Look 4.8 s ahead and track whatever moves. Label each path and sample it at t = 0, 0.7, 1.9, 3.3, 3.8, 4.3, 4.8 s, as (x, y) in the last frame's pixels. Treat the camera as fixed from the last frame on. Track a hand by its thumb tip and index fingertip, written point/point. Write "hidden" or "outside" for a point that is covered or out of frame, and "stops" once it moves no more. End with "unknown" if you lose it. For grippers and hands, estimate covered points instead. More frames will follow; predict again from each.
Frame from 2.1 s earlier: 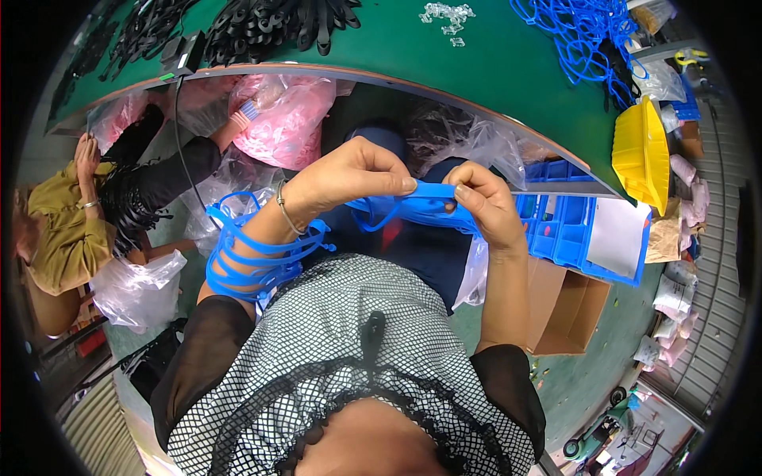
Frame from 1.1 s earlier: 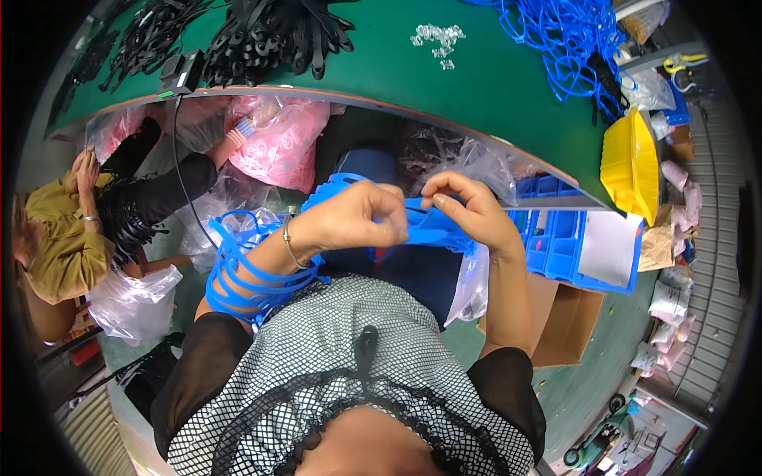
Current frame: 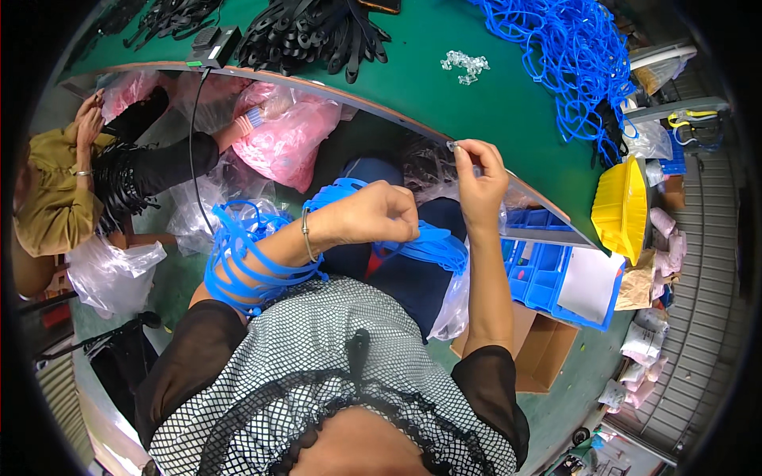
blue goggle frame: hidden hidden (420, 263) (350, 160) (365, 175) (363, 159) (422, 246)
small clear plastic clip: (452, 145) (418, 223) (424, 235) (420, 220) (421, 238) (423, 236) (422, 229)
left hand: (410, 237)/(408, 237) (407, 235)/(403, 232) (408, 243)/(422, 228) (409, 225)/(411, 213) (408, 244)/(411, 234) stops
right hand: (459, 150)/(460, 145) (425, 225)/(422, 220) (425, 243)/(421, 246) (432, 224)/(425, 236) (428, 229)/(427, 242) (428, 226)/(427, 238) (431, 226)/(429, 233)

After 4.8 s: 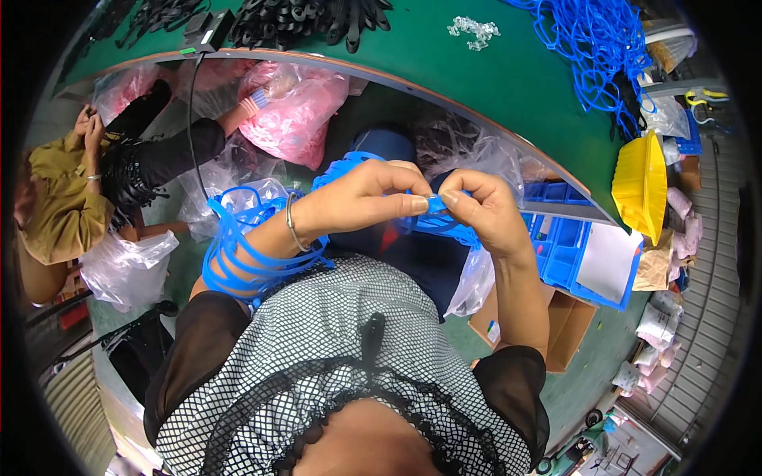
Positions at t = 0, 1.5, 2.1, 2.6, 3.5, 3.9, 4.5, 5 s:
blue goggle frame: (436, 221) (512, 126) (592, 180) (577, 142) (471, 178) (490, 184) (467, 185) (475, 186)
blue silicone strap: (435, 205) (460, 187) (469, 176) (426, 206) (416, 140) (448, 153) (461, 169) (462, 168)
left hand: (423, 208)/(423, 208) (467, 260)/(490, 247) (364, 95)/(380, 84) (368, 77)/(407, 91) (433, 128)/(458, 138) (431, 129)/(438, 163) (442, 145)/(445, 177) (454, 171)/(451, 163)
right hand: (445, 200)/(443, 207) (566, 163)/(546, 141) (640, 256)/(626, 244) (602, 247)/(591, 230) (451, 208)/(496, 162) (459, 216)/(514, 161) (444, 219)/(493, 159) (441, 211)/(478, 159)

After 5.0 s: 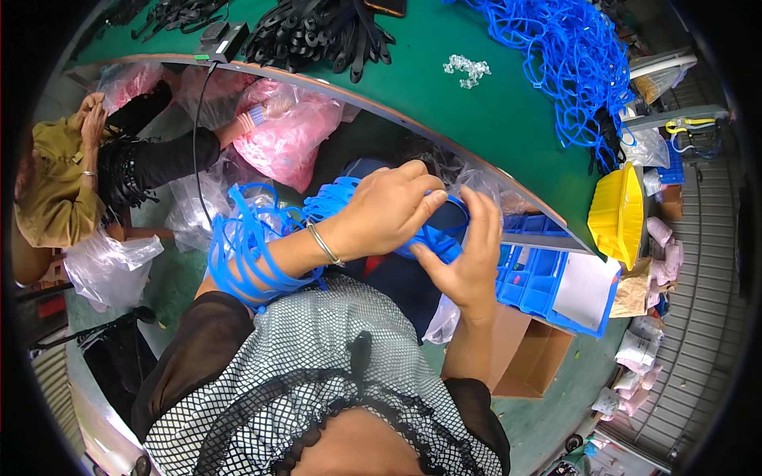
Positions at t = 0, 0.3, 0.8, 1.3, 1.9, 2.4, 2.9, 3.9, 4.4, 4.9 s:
blue goggle frame: (458, 214) (435, 225) (472, 242) (455, 261) (451, 268) (450, 263) (460, 263) (452, 258) (454, 262) (457, 266)
blue silicone strap: (448, 198) (430, 210) (451, 220) (448, 239) (439, 239) (445, 242) (450, 240) (429, 244) (434, 251) (439, 261)
small clear plastic clip: hidden hidden hidden hidden hidden hidden hidden (450, 69) (449, 234) (444, 247)
left hand: (440, 200)/(438, 192) (429, 188)/(423, 188) (440, 207)/(428, 232) (436, 231)/(422, 238) (440, 181)/(427, 219) (440, 222)/(435, 221) (442, 226)/(447, 214) (445, 92)/(443, 85) (444, 240)/(446, 235) (437, 252)/(446, 244)
right hand: (426, 236)/(462, 189) (423, 228)/(443, 193) (454, 243)/(470, 212) (456, 253)/(457, 245) (462, 259)/(459, 257) (460, 255)/(459, 255) (459, 251)/(459, 247) (445, 253)/(448, 245) (444, 261)/(449, 252) (447, 269)/(454, 266)

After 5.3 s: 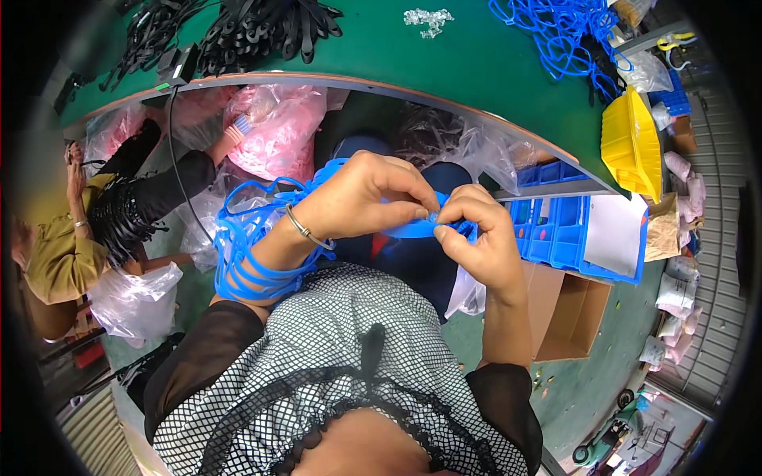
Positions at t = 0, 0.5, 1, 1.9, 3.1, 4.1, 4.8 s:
blue goggle frame: (458, 226) hidden hidden (447, 245) hidden (418, 190) hidden
blue silicone strap: (425, 225) (435, 236) (438, 250) (443, 227) (433, 214) (425, 165) (424, 170)
small clear plastic clip: (432, 217) hidden hidden hidden (433, 217) (423, 164) (420, 166)
left hand: (422, 218)/(431, 209) (420, 231)/(445, 224) (438, 248)/(448, 240) (436, 247)/(440, 237) (423, 232)/(429, 247) (409, 164)/(413, 181) (409, 174)/(413, 167)
right hand: (441, 233)/(445, 225) (452, 236)/(455, 227) (457, 248)/(461, 239) (455, 240)/(457, 235) (442, 231)/(443, 225) (418, 189)/(422, 150) (417, 181)/(424, 164)

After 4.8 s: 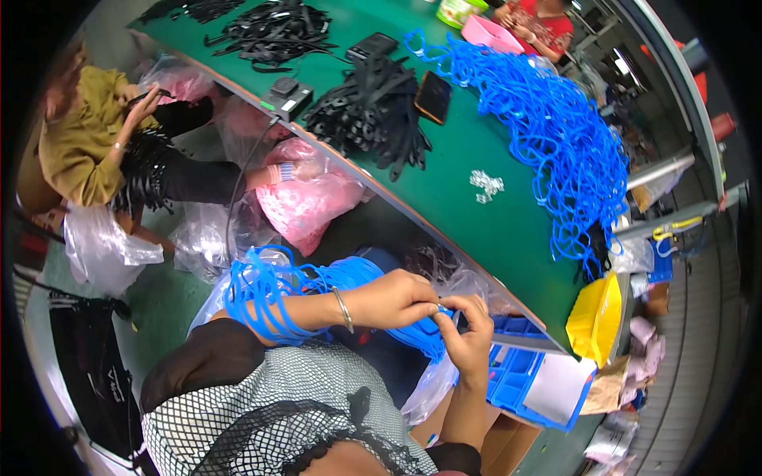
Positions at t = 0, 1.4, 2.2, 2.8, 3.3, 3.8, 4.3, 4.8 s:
blue goggle frame: hidden hidden hidden (430, 346) (433, 247) (305, 252) hidden hidden
blue silicone strap: (442, 312) (430, 331) (420, 350) (436, 330) (412, 284) (291, 279) hidden hidden
small clear plastic clip: (441, 308) (433, 324) hidden hidden hidden hidden hidden hidden
blue goggle frame: hidden hidden hidden hidden hidden (569, 244) (563, 248) (543, 247)
left hand: (432, 311)/(434, 306) (428, 330)/(425, 335) (416, 352)/(417, 358) (428, 329)/(431, 324) (426, 260)/(449, 259) (429, 331)/(441, 329) (404, 389)/(424, 384) (420, 351)/(435, 344)
right hand: (434, 317)/(444, 307) (434, 330)/(439, 322) (425, 359)/(427, 350) (442, 334)/(441, 323) (403, 303)/(405, 280) (312, 278)/(313, 252) (541, 259)/(550, 251) (574, 270)/(570, 263)

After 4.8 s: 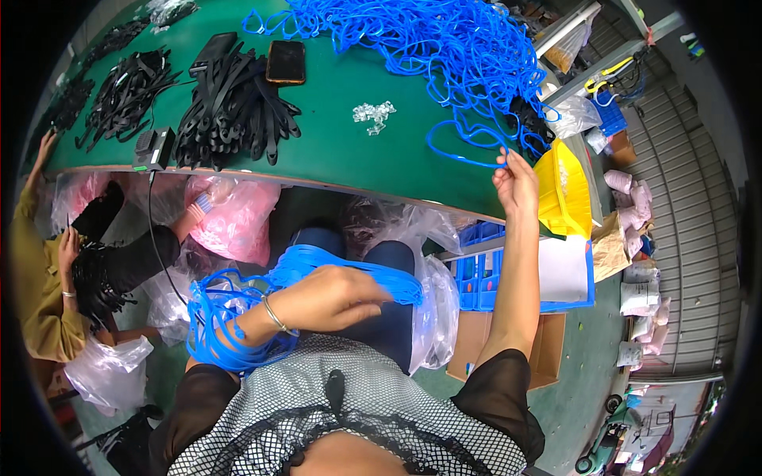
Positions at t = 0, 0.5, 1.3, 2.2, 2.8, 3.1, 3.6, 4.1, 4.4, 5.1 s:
blue goggle frame: (462, 145) (333, 214) (356, 313) (356, 332) (381, 319) (353, 308) (339, 302) (336, 308) (340, 299) (322, 300)
blue silicone strap: hidden hidden hidden (381, 294) (392, 289) (412, 293) (366, 276) (359, 284) (356, 274) (348, 268)
left hand: (374, 312)/(387, 297) (285, 196)/(313, 193) (349, 300)/(356, 302) (360, 327)/(363, 327) (384, 308)/(389, 306) (362, 288)/(368, 287) (347, 276)/(359, 280) (348, 285)/(354, 289) (349, 280)/(353, 279) (324, 267)/(332, 272)
right hand: (510, 153)/(502, 148) (397, 262)/(396, 249) (408, 290)/(410, 279) (409, 275)/(412, 271) (410, 302)/(411, 292) (439, 306)/(424, 300) (383, 276)/(377, 289) (366, 282)/(363, 292) (359, 281)/(363, 269) (368, 265)/(360, 265)

